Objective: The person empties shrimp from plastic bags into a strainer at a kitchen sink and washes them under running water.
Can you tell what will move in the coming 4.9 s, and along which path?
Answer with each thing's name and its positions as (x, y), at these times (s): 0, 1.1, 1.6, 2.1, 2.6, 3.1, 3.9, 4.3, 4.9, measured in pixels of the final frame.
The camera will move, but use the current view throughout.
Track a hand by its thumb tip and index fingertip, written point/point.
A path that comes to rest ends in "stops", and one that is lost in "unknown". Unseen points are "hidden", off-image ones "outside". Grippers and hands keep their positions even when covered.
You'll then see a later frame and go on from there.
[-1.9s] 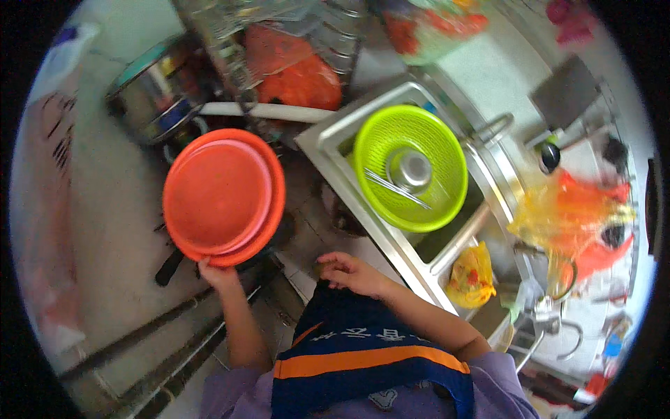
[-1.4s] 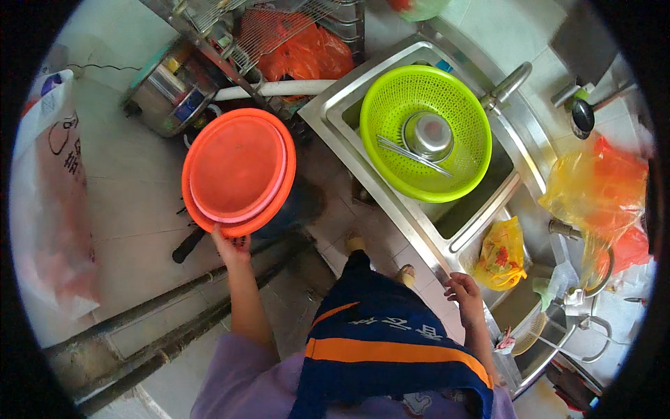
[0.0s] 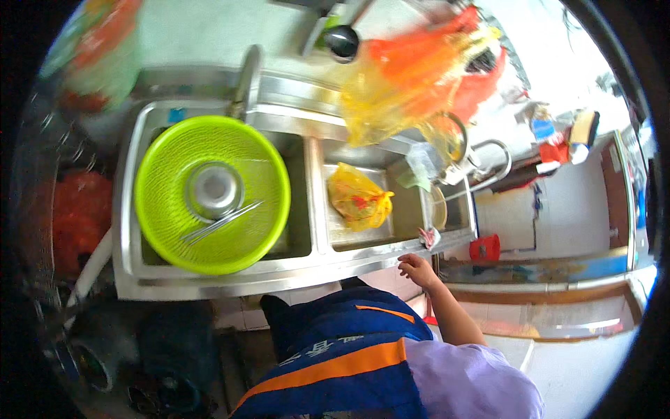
yellow plastic bag with red print: (359, 198) (361, 219) (358, 213) (367, 230) (360, 231) (367, 233) (382, 235) (370, 236) (388, 224)
right hand: (403, 264)/(401, 260) (434, 220)/(431, 217) (382, 221)/(376, 209) (393, 217)/(387, 207) (403, 229)/(401, 227) (402, 235)/(397, 230) (429, 233)/(420, 235) (381, 244)/(374, 236) (432, 230)/(424, 225)

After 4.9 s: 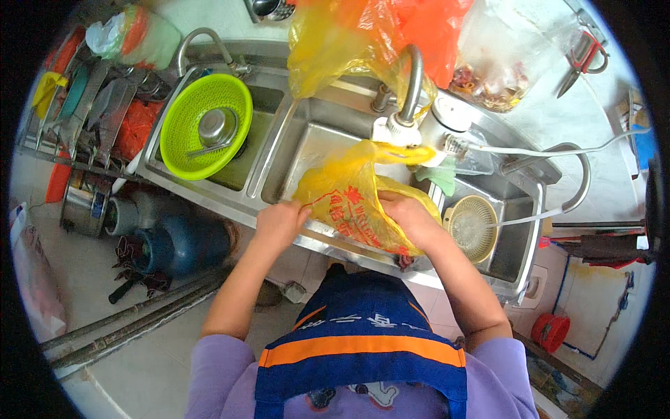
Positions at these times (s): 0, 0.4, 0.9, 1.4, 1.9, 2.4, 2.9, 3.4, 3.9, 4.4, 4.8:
yellow plastic bag with red print: (358, 201) (363, 244) (382, 263) (329, 247) (339, 250) (356, 271) (378, 255) (363, 236) stops
clear shrimp bag with green print: hidden (375, 209) (380, 208) (352, 212) (338, 221) (392, 236) (423, 204) (475, 171) (484, 226) (470, 246) (479, 261)
raw peeled shrimp: hidden hidden hidden hidden hidden hidden hidden hidden (405, 268) (392, 263) (401, 249)
left hand: (314, 214)/(307, 201) (326, 240)/(322, 206) (339, 207)/(336, 184) (289, 184)/(309, 173) (292, 191)/(312, 181) (335, 248)/(355, 188) (398, 200)/(401, 187) (549, 203)/(541, 154) (475, 220)/(475, 182) (467, 253)/(465, 234) (467, 225)/(463, 226)
right hand: (380, 218)/(373, 207) (417, 230)/(431, 227) (436, 239)/(453, 222) (389, 263)/(393, 226) (383, 258)/(381, 247) (458, 206)/(457, 208) (452, 272)/(486, 216) (411, 283)/(440, 220) (473, 287)/(461, 262) (456, 294)/(440, 284) (486, 297)/(485, 277)

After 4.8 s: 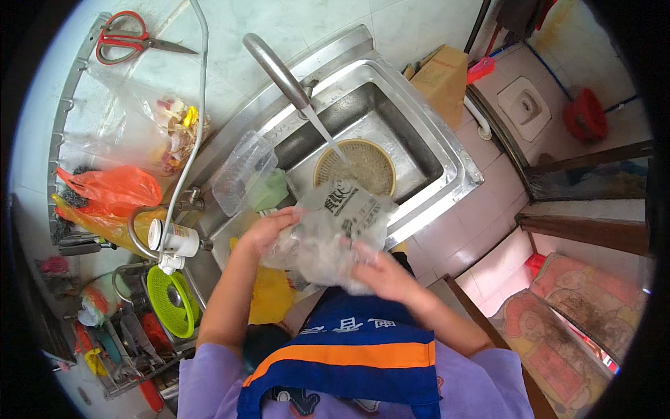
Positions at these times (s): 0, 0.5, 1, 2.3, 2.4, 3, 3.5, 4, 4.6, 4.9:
clear shrimp bag with green print: (333, 233) (346, 206) (357, 164) (318, 252) (307, 258) (268, 304) (212, 363) (137, 282) (70, 157) (89, 159)
raw peeled shrimp: (319, 257) (354, 210) hidden (352, 181) stops
metal faucet handle: (311, 86) (311, 86) (311, 86) (311, 86) (311, 86) (317, 86) (288, 102) hidden hidden hidden
left hand: (297, 216)/(306, 212) (300, 222)/(311, 218) (326, 168)/(323, 169) (307, 256)/(290, 232) (287, 267)/(275, 247) (226, 339)/(225, 324) (191, 386)/(193, 378) (151, 316)/(122, 310) (133, 157)/(121, 135) (140, 164)/(131, 140)
right hand: (353, 269)/(342, 248) (382, 159)/(384, 174) (381, 210)/(382, 140) (347, 306)/(317, 293) (374, 267)/(351, 259) (321, 69)/(325, 83) (339, 91)/(334, 97) (217, 323)/(186, 242) (93, 138)/(92, 105) (101, 132)/(115, 119)

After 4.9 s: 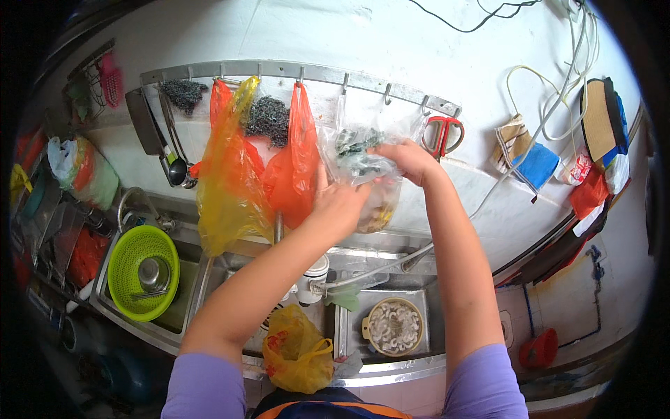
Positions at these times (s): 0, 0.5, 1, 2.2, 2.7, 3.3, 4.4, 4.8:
yellow plastic bag with red print: (297, 351) (297, 351) (297, 351) (218, 304) (257, 324) (304, 334) (246, 317) (264, 319)
clear shrimp bag with green print: (361, 155) (356, 158) (359, 180) stops
clear bag of food scraps: (375, 194) (371, 200) (353, 200) stops
left hand: (354, 206)/(367, 184) (347, 192)/(350, 186) (285, 318)/(292, 313) (184, 294)/(198, 286) (247, 335)/(226, 312) (282, 332)/(279, 330) (201, 281)/(199, 283) (215, 286)/(212, 287)
right hand: (373, 152)/(373, 155) (356, 171)/(358, 167) (376, 142)/(367, 138) (240, 346)/(248, 323) (288, 328)/(288, 327) (331, 328)/(332, 330) (311, 320)/(315, 321) (327, 331)/(331, 331)

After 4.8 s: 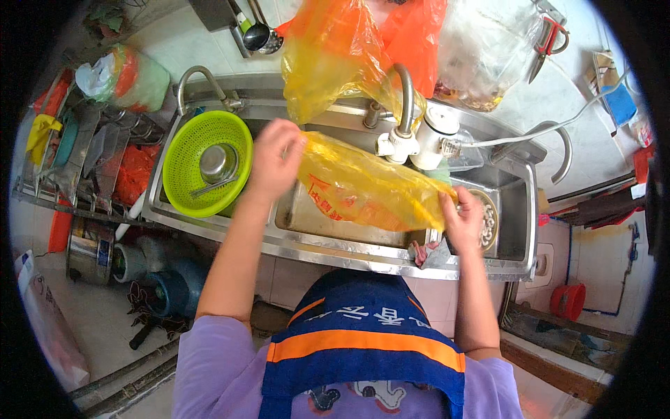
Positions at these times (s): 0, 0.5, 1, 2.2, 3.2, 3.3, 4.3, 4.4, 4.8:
yellow plastic bag with red print: (366, 189) (336, 199) (342, 214) (231, 205) (316, 49) (321, 49) (310, 109) stops
raw peeled shrimp: (486, 222) (486, 222) (486, 222) (486, 222) (486, 222) (486, 222) (465, 215) (464, 214) (455, 217)
left hand: (307, 153)/(301, 155) (255, 156)/(257, 160) (273, 167)/(270, 169) (146, 216)/(144, 197) (235, 113)/(232, 106) (242, 111)/(240, 105) (455, 247)/(458, 228) (463, 245)/(468, 221) (447, 226)/(449, 217)
right hand: (429, 205)/(432, 207) (414, 207)/(422, 210) (423, 237)/(423, 241) (360, 200)/(353, 192) outside outside (466, 238)/(474, 205) (465, 238)/(467, 204) (465, 230)/(460, 215)

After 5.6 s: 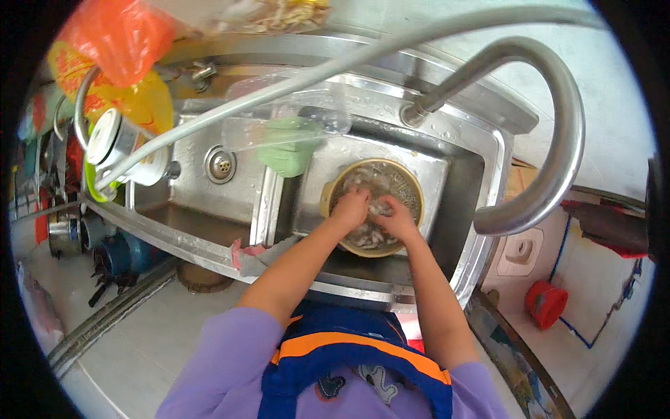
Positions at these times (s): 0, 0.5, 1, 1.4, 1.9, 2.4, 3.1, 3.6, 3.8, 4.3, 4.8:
left hand: (366, 205)/(367, 198) (359, 224)/(368, 209) (362, 203)/(364, 195) (364, 209)/(362, 200) (370, 201)/(375, 179) (369, 201)/(362, 196) (372, 203)/(369, 194) (374, 207)/(371, 197) (362, 226)/(370, 204) (352, 208)/(354, 190) (332, 201)/(323, 189)
right hand: (380, 218)/(381, 204) (381, 217)/(385, 207) (382, 219)/(382, 201) (381, 227)/(381, 212) (380, 203)/(383, 179) (376, 228)/(379, 202) (385, 210)/(390, 192) (381, 215)/(388, 194) (377, 236)/(384, 207) (405, 216)/(416, 204) (422, 219)/(430, 211)

